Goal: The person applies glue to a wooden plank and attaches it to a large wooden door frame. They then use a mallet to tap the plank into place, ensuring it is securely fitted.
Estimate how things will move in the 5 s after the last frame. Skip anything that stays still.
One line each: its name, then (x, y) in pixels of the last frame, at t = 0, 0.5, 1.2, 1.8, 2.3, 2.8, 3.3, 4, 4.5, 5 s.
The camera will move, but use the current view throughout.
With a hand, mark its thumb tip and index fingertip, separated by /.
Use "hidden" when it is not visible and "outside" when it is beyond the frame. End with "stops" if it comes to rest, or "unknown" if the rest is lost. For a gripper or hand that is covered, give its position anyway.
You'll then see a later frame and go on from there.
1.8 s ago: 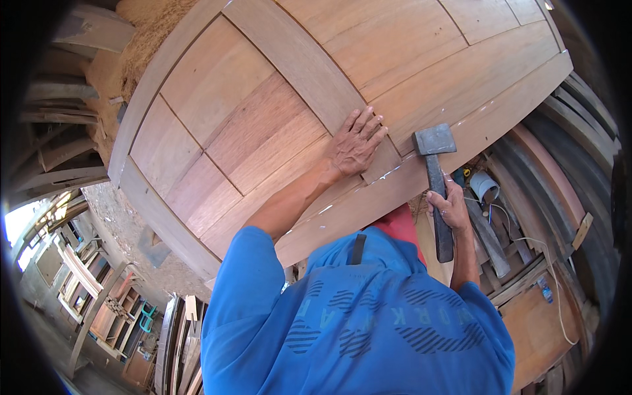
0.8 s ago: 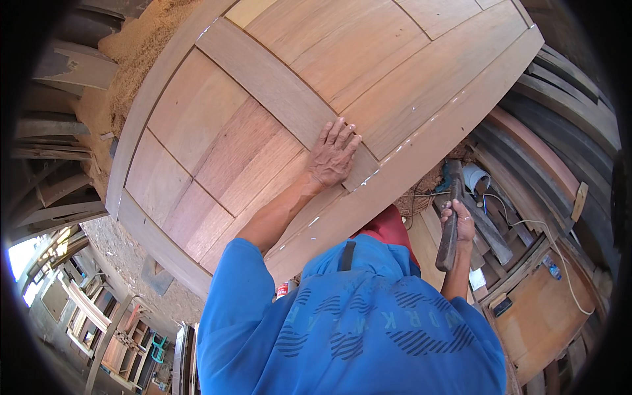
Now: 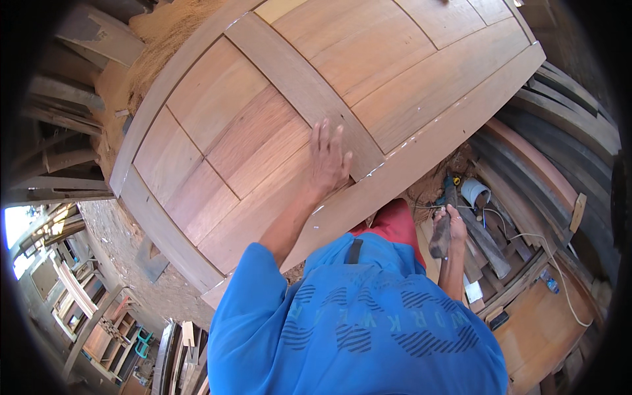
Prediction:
dark square-headed mallet: (444, 219) (435, 202) (395, 234) (349, 294) (334, 299) (320, 296) (250, 268) (234, 276) (200, 214) (165, 189)
left hand: (348, 157)/(342, 131) (345, 228)/(332, 201) (268, 219)/(240, 215) (181, 254)/(186, 251) (180, 255)/(187, 253) (193, 275)/(205, 272) (208, 277)/(215, 277) (209, 278)/(216, 281) (207, 279)/(217, 278) (207, 282)/(216, 283)
right hand: (447, 202)/(442, 207) (433, 190)/(429, 196) (393, 221)/(390, 227) (347, 279)/(345, 283) (330, 286)/(329, 290) (316, 286)/(313, 285) (248, 275)/(252, 271) (233, 283)/(236, 277) (198, 218)/(200, 215) (162, 192)/(164, 188)

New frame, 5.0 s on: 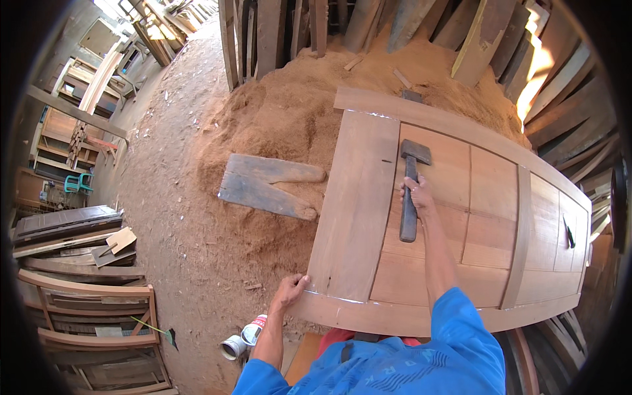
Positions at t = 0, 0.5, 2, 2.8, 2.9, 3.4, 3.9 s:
dark square-headed mallet: (411, 180) (420, 174) (409, 170) (427, 195) (428, 197) (430, 195) (421, 181)
left hand: (309, 276)/(306, 284) (310, 277)/(306, 285) (311, 280)/(308, 282) (356, 115)/(347, 120) (354, 112)/(347, 119) (343, 143)/(334, 140) (349, 154)/(338, 146)
right hand: (406, 177)/(408, 177) (413, 171)/(415, 171) (404, 169)/(408, 171) (421, 195)/(421, 201) (422, 197)/(421, 202) (424, 193)/(423, 197) (413, 181)/(416, 185)

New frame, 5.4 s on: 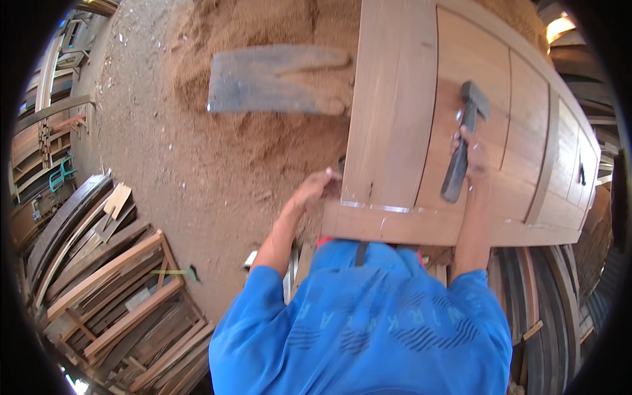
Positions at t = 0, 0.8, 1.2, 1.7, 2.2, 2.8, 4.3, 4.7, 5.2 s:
dark square-headed mallet: (466, 130) (435, 189) (435, 197) (425, 200) (429, 202) (446, 282) (445, 169) (457, 106) (450, 92)
left hand: (330, 170)/(343, 181) (334, 174)/(331, 187) (327, 169)/(334, 184) (326, 168)/(333, 181) (325, 168)/(330, 182) (348, 202)/(341, 179) (339, 177)/(337, 182) (343, 181)/(340, 186) (343, 181)/(339, 186)
right hand: (462, 127)/(460, 128) (423, 195)/(426, 199) (423, 201)/(425, 204) (416, 204)/(418, 206) (418, 206)/(421, 207) (462, 271)/(458, 273) (437, 170)/(439, 174) (447, 105)/(449, 109) (440, 92)/(444, 96)

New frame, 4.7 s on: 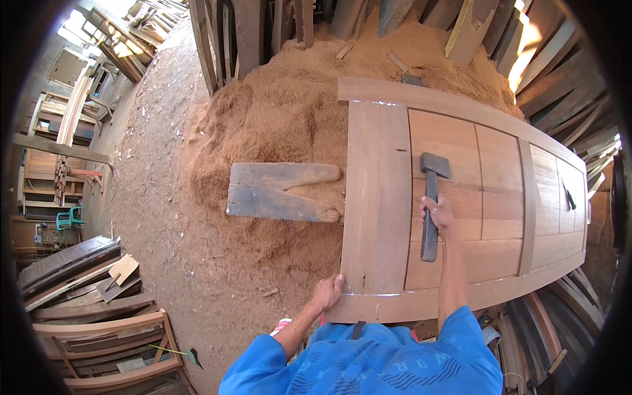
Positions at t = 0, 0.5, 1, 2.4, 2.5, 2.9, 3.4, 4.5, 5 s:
dark square-headed mallet: (432, 196) (424, 185) (435, 231) (440, 258) (438, 255) (432, 253) (466, 275) (462, 274) (494, 281)
left hand: (341, 276)/(340, 281) (341, 276)/(339, 281) (349, 291)/(336, 275) (338, 286)/(334, 269) (336, 285)/(331, 269) (380, 265)/(373, 252) (406, 272)/(405, 254) (399, 217)/(416, 199) (424, 227)/(421, 212)
right hand: (423, 198)/(426, 200) (416, 187)/(420, 190) (428, 232)/(429, 236) (430, 254)/(432, 256) (425, 255)/(427, 257) (414, 265)/(415, 264) (452, 293)/(451, 289) (450, 303)/(454, 289) (483, 308)/(472, 304)

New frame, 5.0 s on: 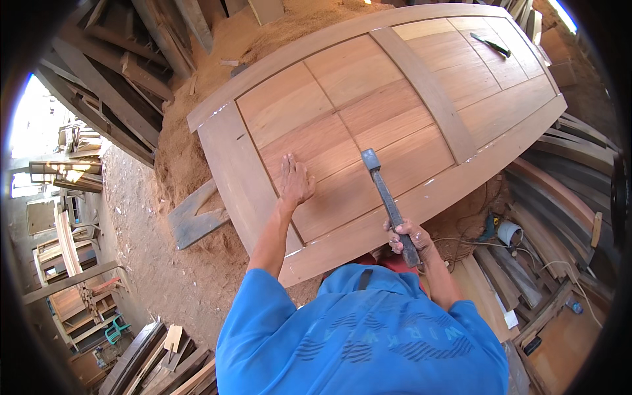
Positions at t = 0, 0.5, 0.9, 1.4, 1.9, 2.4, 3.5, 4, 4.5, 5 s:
dark square-headed mallet: (384, 196) (374, 200) (353, 201) (353, 201) (353, 201) (353, 201) (353, 201) (351, 213) (364, 158) (518, 206)
left hand: (310, 178)/(300, 167) (315, 189)/(303, 174) (307, 178)/(301, 171) (318, 184)/(309, 175) (391, 152)/(378, 137) (394, 139)/(369, 128) (339, 69)/(325, 57) (337, 56)/(322, 46) (332, 54)/(320, 51) (327, 51)/(317, 52)
right hand: (400, 228)/(389, 228) (379, 235)/(384, 231) (373, 233)/(377, 223) (449, 202)/(450, 210) (452, 229)/(453, 230) (491, 217)/(489, 223) (362, 208)/(347, 191) (354, 222)/(346, 217) (360, 168)/(359, 162) (520, 201)/(514, 202)

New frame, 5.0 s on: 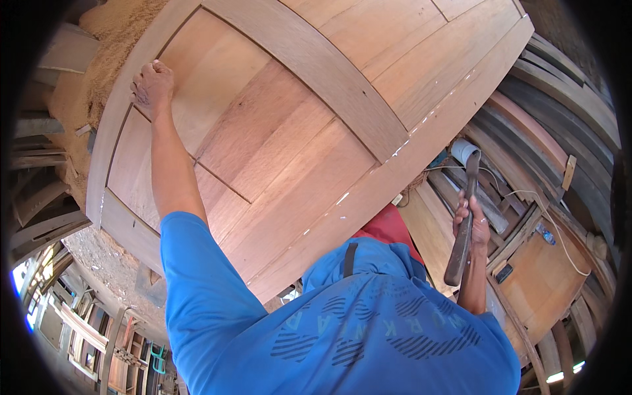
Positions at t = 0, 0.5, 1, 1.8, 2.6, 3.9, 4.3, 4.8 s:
dark square-headed mallet: (468, 202) (416, 237) (407, 236) (429, 254) (413, 237) (424, 227) (423, 231) (430, 227)
left hand: (159, 62)/(150, 66) (156, 63)/(147, 67) (156, 66)/(148, 69) (167, 68)/(153, 64) (162, 59)/(154, 62) (165, 62)/(155, 62) (180, 75)/(160, 71) (182, 73)/(155, 72)
right hand: (471, 200)/(464, 194) (413, 228)/(407, 230) (406, 234)/(399, 234) (427, 242)/(423, 245) (413, 221)/(407, 225) (426, 217)/(417, 217) (425, 218)/(421, 226) (431, 213)/(427, 219)

